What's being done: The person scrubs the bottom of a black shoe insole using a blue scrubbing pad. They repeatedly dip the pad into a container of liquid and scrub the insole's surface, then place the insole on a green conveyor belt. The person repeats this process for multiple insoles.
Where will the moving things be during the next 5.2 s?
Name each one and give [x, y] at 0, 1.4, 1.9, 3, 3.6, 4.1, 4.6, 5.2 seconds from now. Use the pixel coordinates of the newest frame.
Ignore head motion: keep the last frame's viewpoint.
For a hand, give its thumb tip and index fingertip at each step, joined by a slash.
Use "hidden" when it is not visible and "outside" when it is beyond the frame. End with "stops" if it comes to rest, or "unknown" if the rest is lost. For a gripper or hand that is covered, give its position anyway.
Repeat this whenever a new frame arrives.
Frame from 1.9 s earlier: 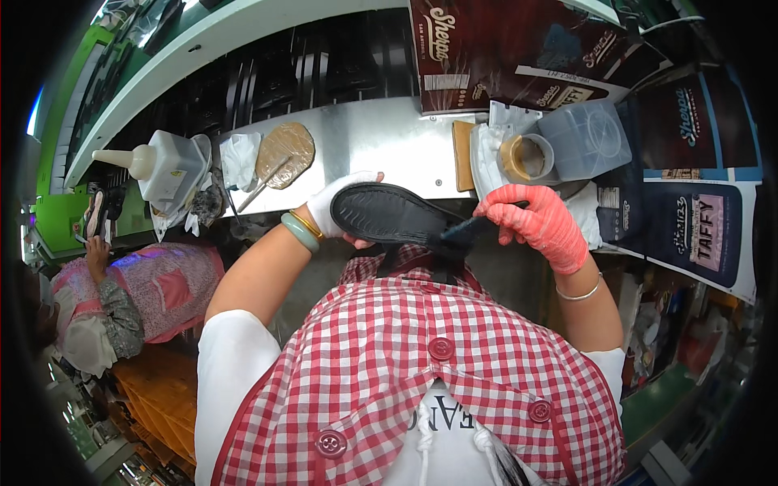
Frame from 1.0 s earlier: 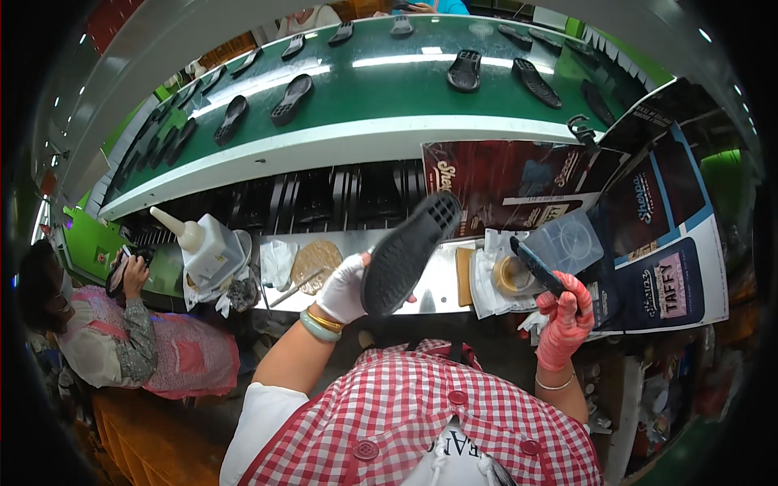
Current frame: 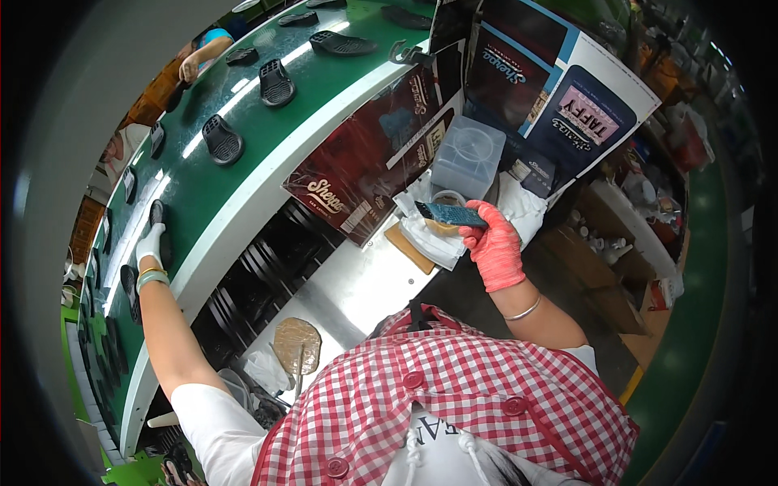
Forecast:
blue scrubbing pad: [451, 215] [448, 226] [391, 291] [404, 322] [402, 330] [396, 338] [427, 287] [456, 212]
black shoe insole: [156, 219] [365, 315] [368, 305] [373, 292] [415, 318] [419, 322] [396, 308] [368, 303]
left hand: [160, 223]/[157, 232] [341, 340]/[356, 314] [333, 345]/[359, 304] [353, 315]/[370, 282] [357, 298]/[406, 286] [360, 295]/[412, 305] [356, 299]/[387, 299] [354, 327]/[374, 308]
right hand: [486, 205]/[473, 204] [466, 205]/[459, 209] [402, 262]/[391, 266] [408, 301]/[400, 304] [391, 307]/[395, 312] [387, 318]/[389, 322] [439, 255]/[434, 262] [463, 200]/[461, 199]

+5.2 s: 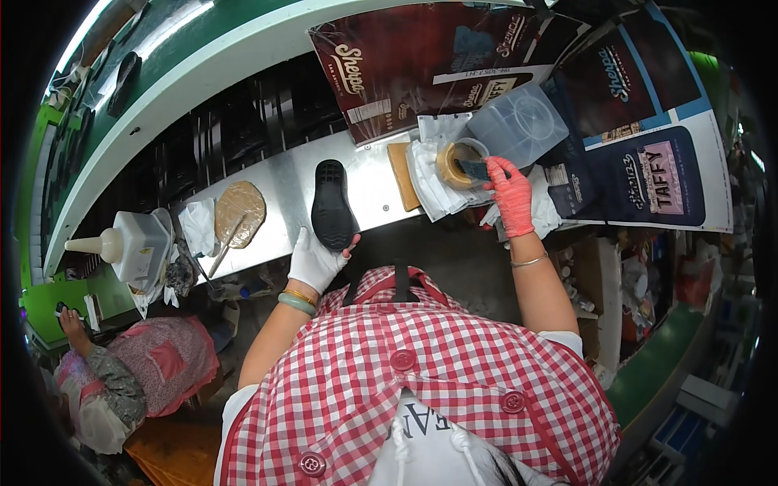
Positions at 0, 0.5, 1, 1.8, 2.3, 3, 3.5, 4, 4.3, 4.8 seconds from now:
blue scrubbing pad: [475, 169] [430, 185] [350, 217] [372, 158] [363, 239] [342, 262] [343, 265] [374, 260] [395, 250] [381, 237]
black shoe insole: [332, 205] [328, 195] [323, 184] [336, 200] [334, 190] [362, 242] [362, 255] [358, 255] [359, 252] [353, 230]
left hand: [305, 223]/[335, 214] [295, 218]/[331, 208] [289, 230]/[330, 201] [305, 262]/[347, 220] [292, 235]/[336, 211] [319, 220]/[360, 229] [318, 221]/[348, 244] [318, 218]/[341, 246] [322, 218]/[347, 245] [297, 210]/[337, 221]
right hand: [490, 162]/[487, 160] [470, 168]/[453, 169] [389, 194]/[369, 190] [411, 139]/[393, 139] [391, 212]/[376, 216] [350, 232]/[348, 237] [346, 239]/[346, 240] [386, 238]/[382, 239] [418, 235]/[411, 233] [438, 228]/[422, 215]

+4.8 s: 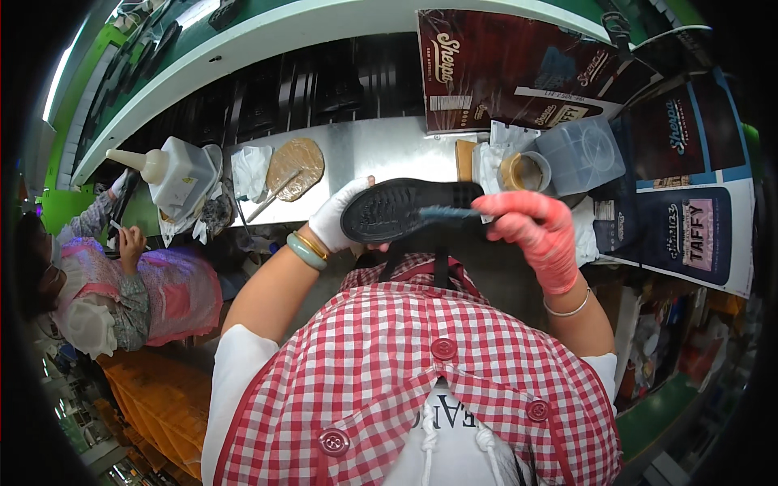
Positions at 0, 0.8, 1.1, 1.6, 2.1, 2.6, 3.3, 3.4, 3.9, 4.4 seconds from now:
blue scrubbing pad: [452, 214] [469, 108] [451, 98] [472, 114] [507, 167] [543, 189] [531, 182] [532, 185] [444, 186] [426, 199]
black shoe insole: [411, 209] [275, 199] [262, 180] [284, 21] outside outside outside outside hidden hidden
black shoe insole: [226, 12] [226, 12] [226, 12] [226, 12] outside [279, 57] [389, 184] [388, 188] [392, 180] [399, 174]
left hand: [366, 173]/[401, 195] [275, 150]/[192, 140] [268, 146]/[189, 160] [237, 47]/outside outside [283, 106]/[284, 54] [359, 188]/[388, 186] [362, 192]/[388, 188] [337, 180]/[392, 182] [343, 178]/[397, 175]
right hand: [508, 219]/[494, 204] [522, 96]/[505, 89] [505, 86]/[490, 80] [523, 113]/[508, 110] [551, 177]/[544, 172] [560, 188]/[557, 188] [549, 181]/[546, 180] [553, 184]/[548, 183] [485, 171]/[467, 169] [457, 184]/[441, 183]

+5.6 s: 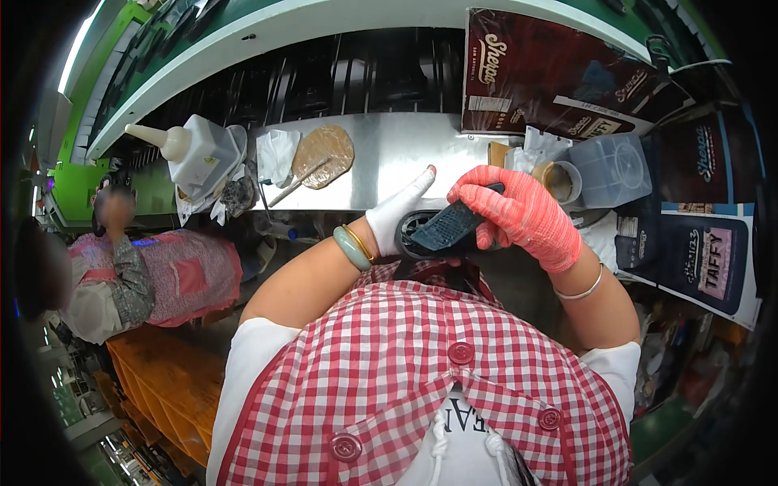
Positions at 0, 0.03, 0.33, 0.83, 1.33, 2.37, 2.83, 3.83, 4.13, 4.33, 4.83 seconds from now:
blue scrubbing pad: [445, 227] [443, 226] [433, 225] [507, 215] [565, 190] [482, 182] [514, 144] [469, 226] [458, 224] stops
black shoe insole: [450, 234] [450, 234] [450, 234] [446, 206] [409, 196] [460, 158] [463, 168] [462, 180] [462, 205] [449, 217] [447, 228]
left hand: [425, 164]/[475, 205] [427, 164]/[475, 207] [430, 160]/[461, 212] [417, 169]/[445, 189] [372, 197]/[406, 200] [411, 179]/[456, 174] [411, 202]/[455, 188] [399, 173]/[448, 181] [408, 177]/[456, 194] [418, 179]/[458, 204] [419, 183]/[449, 216]
right hand: [466, 196]/[456, 202] [462, 197]/[454, 202] [446, 195]/[441, 201] [549, 188]/[534, 194] [580, 187]/[577, 186] [523, 180]/[506, 167] [552, 145]/[537, 133] [501, 206]/[482, 206] [488, 192]/[468, 202] [473, 189]/[456, 196] [472, 196]/[460, 205]

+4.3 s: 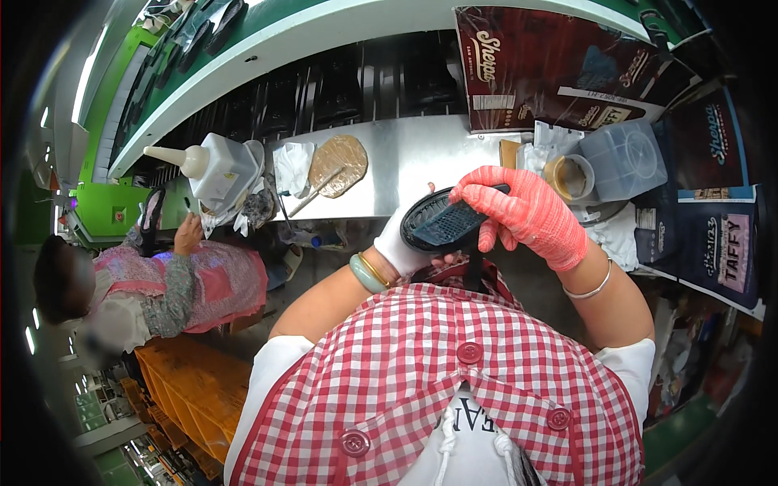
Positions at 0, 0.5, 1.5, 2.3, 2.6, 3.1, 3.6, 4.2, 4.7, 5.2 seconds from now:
blue scrubbing pad: [451, 224] [457, 227] [511, 230] [535, 141] [546, 140] [534, 102] [473, 95] [483, 99] [513, 128] [596, 184]
black shoe insole: [456, 220] [451, 233] [441, 229] [416, 158] [397, 145] [301, 165] [265, 145] outside stops
black shoe insole: [226, 24] [226, 24] [226, 24] [226, 24] [226, 24] [226, 24] [226, 24] [226, 24] [223, 4] [375, 117]
left hand: [424, 184]/[466, 206] [426, 188]/[458, 218] [414, 185]/[445, 218] [374, 183]/[413, 145] [364, 203]/[386, 132] [291, 129]/[202, 175] [264, 111]/[187, 153] outside [248, 8]/[242, 10] [364, 155]/[375, 118]
right hand: [469, 190]/[458, 199] [472, 198]/[463, 207] [537, 209]/[525, 210] [593, 130]/[574, 124] [601, 132]/[583, 125] [593, 101]/[573, 93] [524, 88]/[508, 82] [528, 102]/[516, 97] [556, 134]/[541, 129] [617, 185]/[614, 183]

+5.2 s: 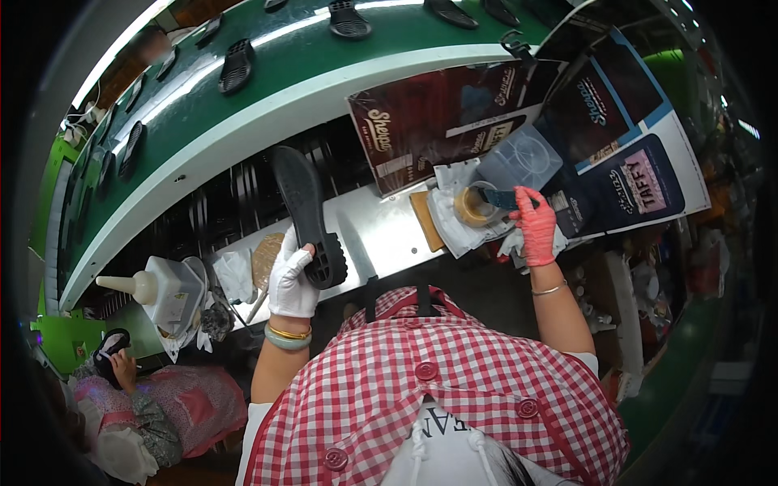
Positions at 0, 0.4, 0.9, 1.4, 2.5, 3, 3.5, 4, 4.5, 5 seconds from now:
blue scrubbing pad: [501, 198] [487, 206] [487, 210] [411, 240] [409, 277] [407, 283] [405, 292] [473, 224] [487, 208] [463, 226]
black shoe insole: [308, 216] [381, 249] [382, 258] [377, 245] [391, 240] [409, 289] [420, 294] [376, 241] [372, 281] [389, 239]
left hand: [306, 250]/[304, 215] [349, 263]/[377, 252] [363, 272]/[371, 252] [327, 263]/[378, 251] [340, 246]/[388, 228] [371, 243]/[421, 256] [374, 243]/[418, 273] [348, 251]/[363, 243] [346, 289]/[374, 282] [357, 255]/[391, 245]
right hand: [519, 191]/[516, 190] [499, 199]/[497, 198] [503, 201]/[500, 201] [438, 216]/[424, 217] [429, 260]/[417, 260] [408, 254]/[403, 262] [407, 267]/[403, 273] [498, 206]/[487, 211] [498, 200]/[495, 199] [494, 203]/[481, 207]

